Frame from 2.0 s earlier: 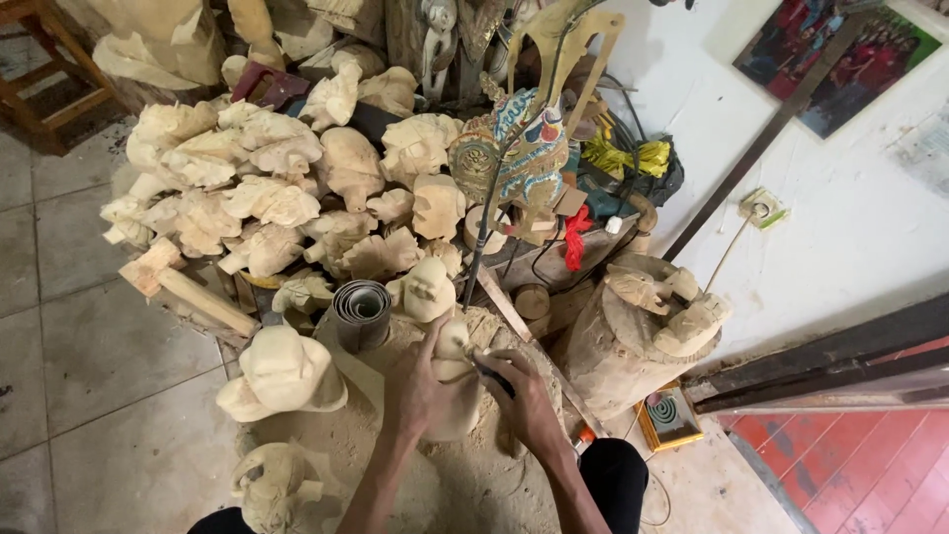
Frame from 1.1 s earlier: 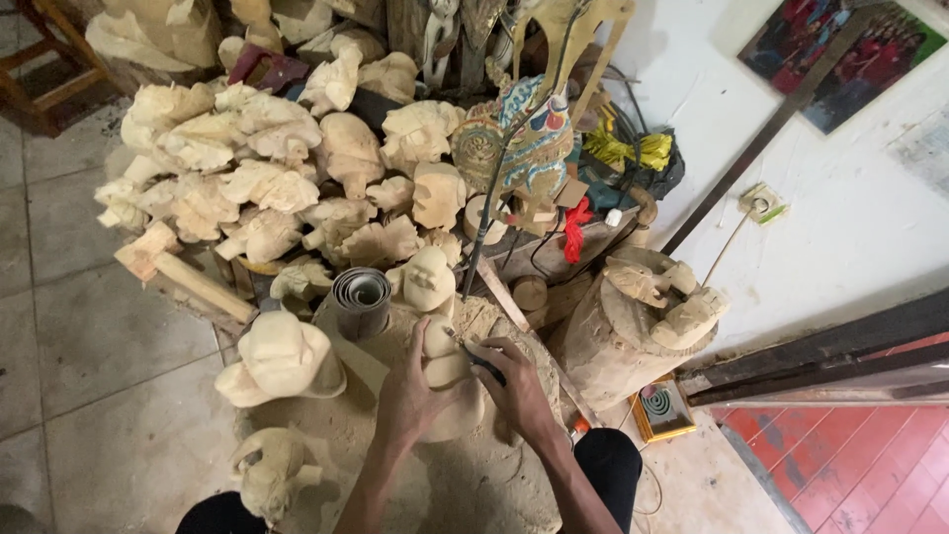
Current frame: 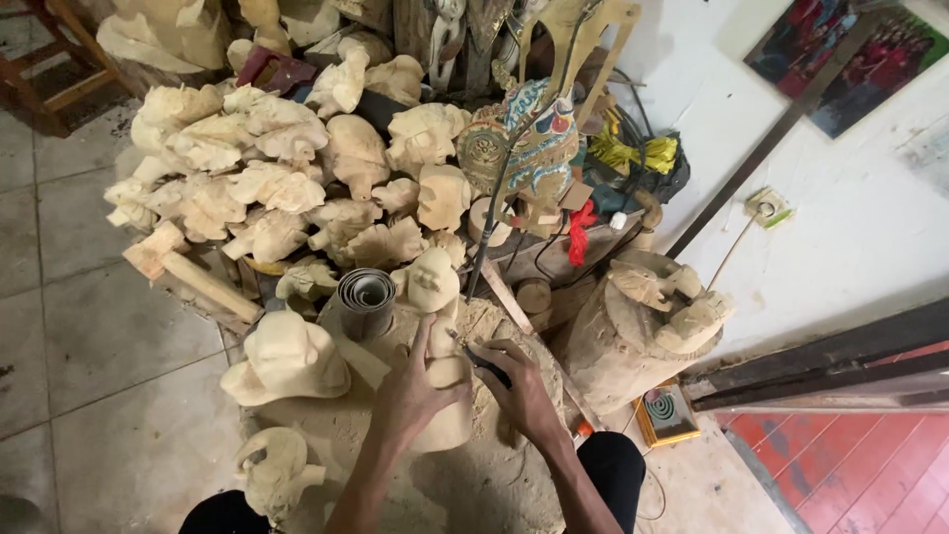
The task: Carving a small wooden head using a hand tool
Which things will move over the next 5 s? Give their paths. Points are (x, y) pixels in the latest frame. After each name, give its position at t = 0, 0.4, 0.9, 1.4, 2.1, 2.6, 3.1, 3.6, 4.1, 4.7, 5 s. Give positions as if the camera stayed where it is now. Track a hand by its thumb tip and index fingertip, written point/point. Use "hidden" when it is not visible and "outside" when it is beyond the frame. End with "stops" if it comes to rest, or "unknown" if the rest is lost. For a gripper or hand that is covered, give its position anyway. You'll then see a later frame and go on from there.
left hand: (473, 388)/(430, 311) (469, 386)/(427, 315) (476, 381)/(427, 317) (480, 382)/(425, 315) (469, 379)/(430, 315) (469, 385)/(429, 317) (470, 389)/(436, 314) (470, 385)/(429, 310) (466, 375)/(436, 301) (465, 372)/(414, 303) (456, 364)/(387, 309)

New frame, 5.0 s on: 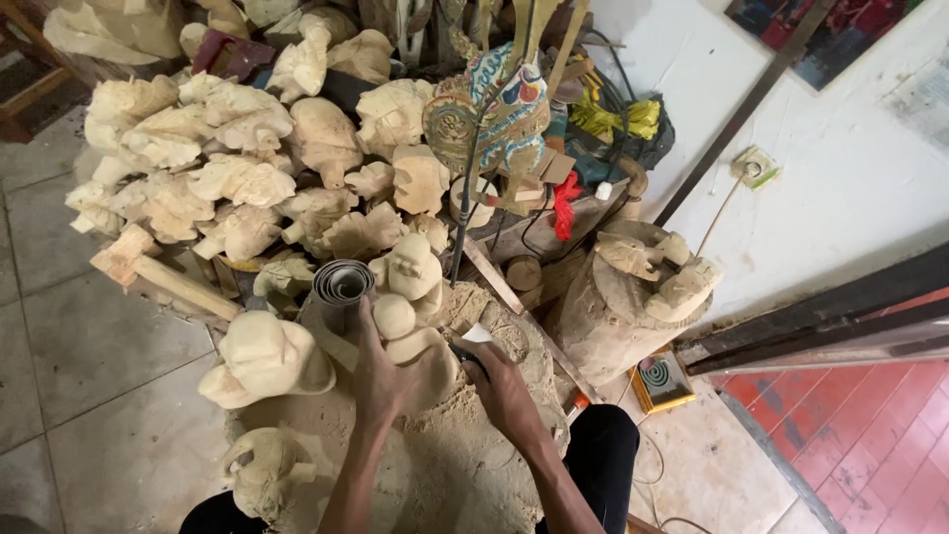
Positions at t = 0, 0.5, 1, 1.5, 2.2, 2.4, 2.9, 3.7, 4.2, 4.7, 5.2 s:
small pale wooden bust carving: (414, 356) (420, 357) (425, 358) (414, 353) (400, 350) (399, 350) (401, 353) (410, 351) (414, 350) (419, 341) (419, 337)
black corded rotary carving tool: (467, 357) (463, 365) (471, 361) (462, 360) (447, 357) (446, 357) (446, 359) (460, 360) (463, 357) (463, 348) (464, 337)
left hand: (440, 350)/(364, 298) (449, 380)/(380, 304) (459, 381)/(398, 299) (447, 372)/(375, 288) (436, 375)/(361, 296) (432, 376)/(360, 298) (440, 377)/(368, 296) (439, 372)/(386, 273) (442, 379)/(398, 275) (442, 364)/(413, 280) (433, 367)/(410, 285)
right hand: (464, 364)/(455, 340) (461, 374)/(450, 354) (466, 366)/(457, 348) (455, 363)/(447, 350) (437, 367)/(432, 351) (438, 366)/(431, 350) (437, 365)/(430, 352) (450, 365)/(442, 347) (453, 359)/(443, 341) (454, 357)/(446, 337) (457, 344)/(450, 327)

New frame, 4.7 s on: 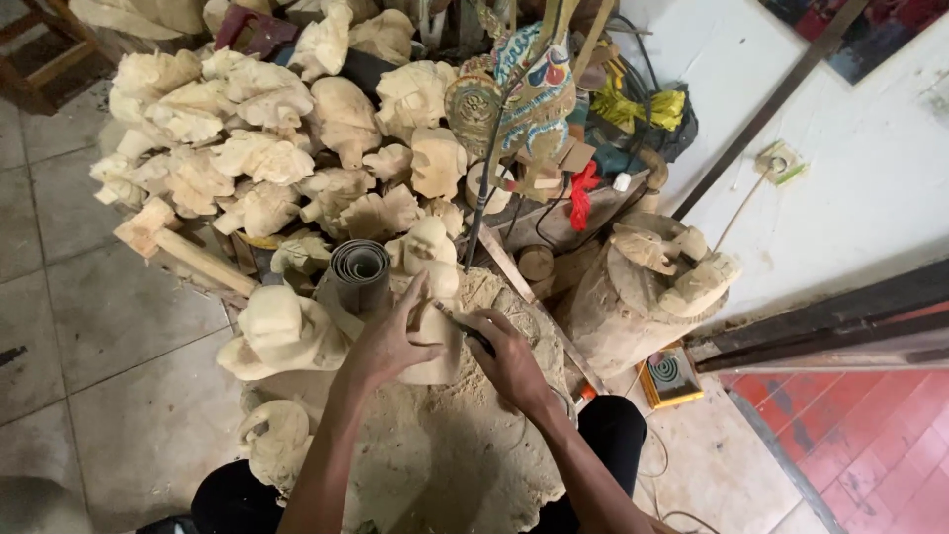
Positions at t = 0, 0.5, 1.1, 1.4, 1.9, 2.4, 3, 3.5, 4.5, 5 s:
left hand: (453, 350)/(428, 265) (445, 352)/(424, 270) (444, 350)/(424, 267) (449, 349)/(429, 264) (448, 349)/(430, 265) (447, 358)/(430, 269) (405, 309)/(417, 272) (408, 300)/(413, 267) (423, 305)/(423, 265) (416, 306)/(411, 267)

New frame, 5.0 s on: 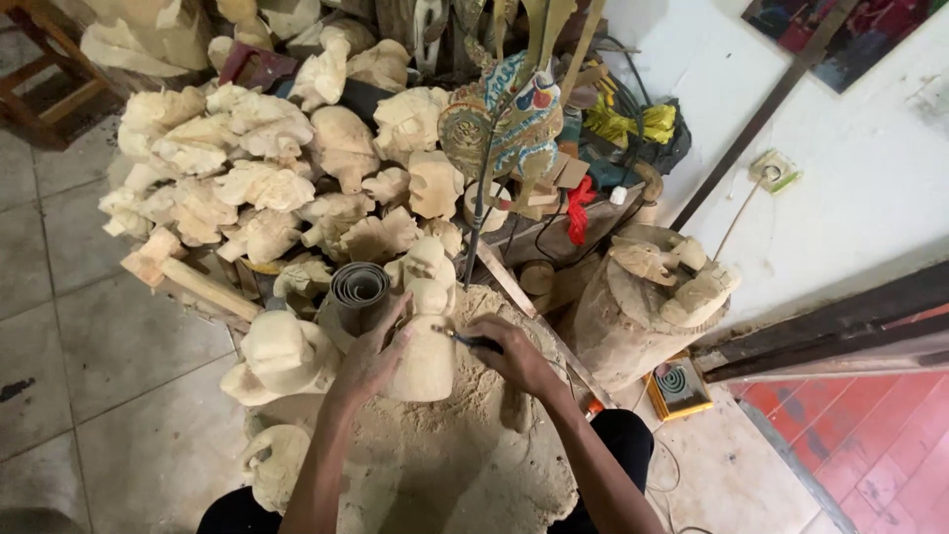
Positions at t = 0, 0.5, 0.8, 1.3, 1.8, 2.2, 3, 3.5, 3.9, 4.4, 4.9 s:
black corded rotary carving tool: (477, 341) (474, 337) (475, 341) (473, 345) (463, 360) (457, 362) (472, 352) (467, 360) stops
left hand: (414, 326)/(409, 288) (411, 323)/(417, 284) (414, 338)/(420, 292) (414, 334)/(420, 291) (404, 324)/(419, 281) (409, 324)/(416, 282) (450, 377)/(422, 309) (445, 382)/(420, 323) (447, 386)/(425, 327) (454, 381)/(422, 323) (458, 381)/(430, 331)
right hand: (470, 358)/(463, 340) (468, 352)/(461, 335) (467, 352)/(455, 338) (465, 355)/(456, 340) (459, 371)/(448, 357) (457, 372)/(443, 360) (463, 359)/(458, 346) (460, 370)/(449, 353) (459, 366)/(453, 352) (459, 375)/(449, 361) (462, 371)/(450, 358)

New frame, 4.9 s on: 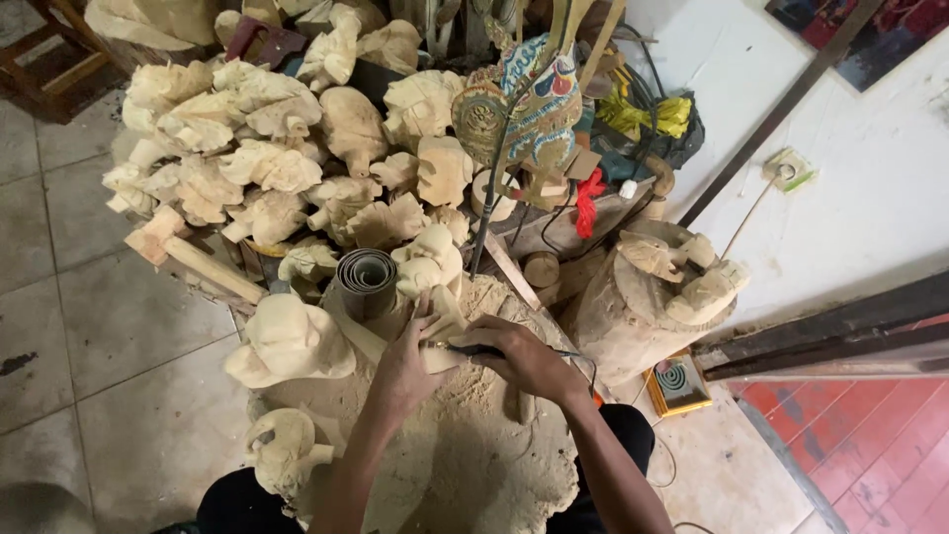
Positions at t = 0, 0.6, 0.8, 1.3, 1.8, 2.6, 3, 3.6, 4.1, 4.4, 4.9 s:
left hand: (463, 370)/(437, 318) (460, 364)/(427, 309) (456, 367)/(427, 313) (461, 360)/(433, 296) (462, 358)/(435, 291) (455, 373)/(435, 317) (461, 365)/(435, 316) (461, 367)/(437, 316) (461, 366)/(428, 314) stops
right hand: (469, 360)/(458, 347) (470, 367)/(459, 352) (471, 364)/(458, 350) (467, 354)/(455, 340) (474, 358)/(461, 346) (462, 359)/(452, 343) (463, 359)/(452, 347) (464, 352)/(453, 336) (463, 344)/(454, 327) stops

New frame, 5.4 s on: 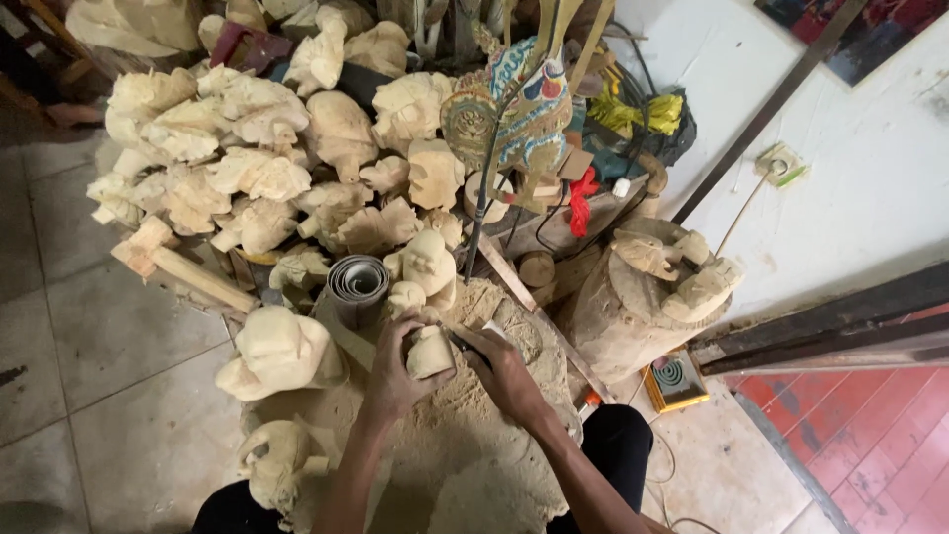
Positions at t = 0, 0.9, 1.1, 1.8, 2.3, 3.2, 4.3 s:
small pale wooden bust carving: (424, 337) (423, 341) (424, 341) (416, 364) (418, 364) (423, 353) (419, 350)
left hand: (457, 375)/(422, 325) (457, 375)/(422, 327) (457, 377)/(424, 329) (422, 382)/(416, 328) (421, 378)/(415, 328) (422, 341)/(410, 320) (408, 333)/(399, 312)
right hand: (463, 353)/(454, 333) (458, 362)/(451, 344) (460, 362)/(453, 345) (466, 367)/(454, 347) (462, 372)/(453, 356) (461, 365)/(452, 348) (448, 365)/(442, 349)

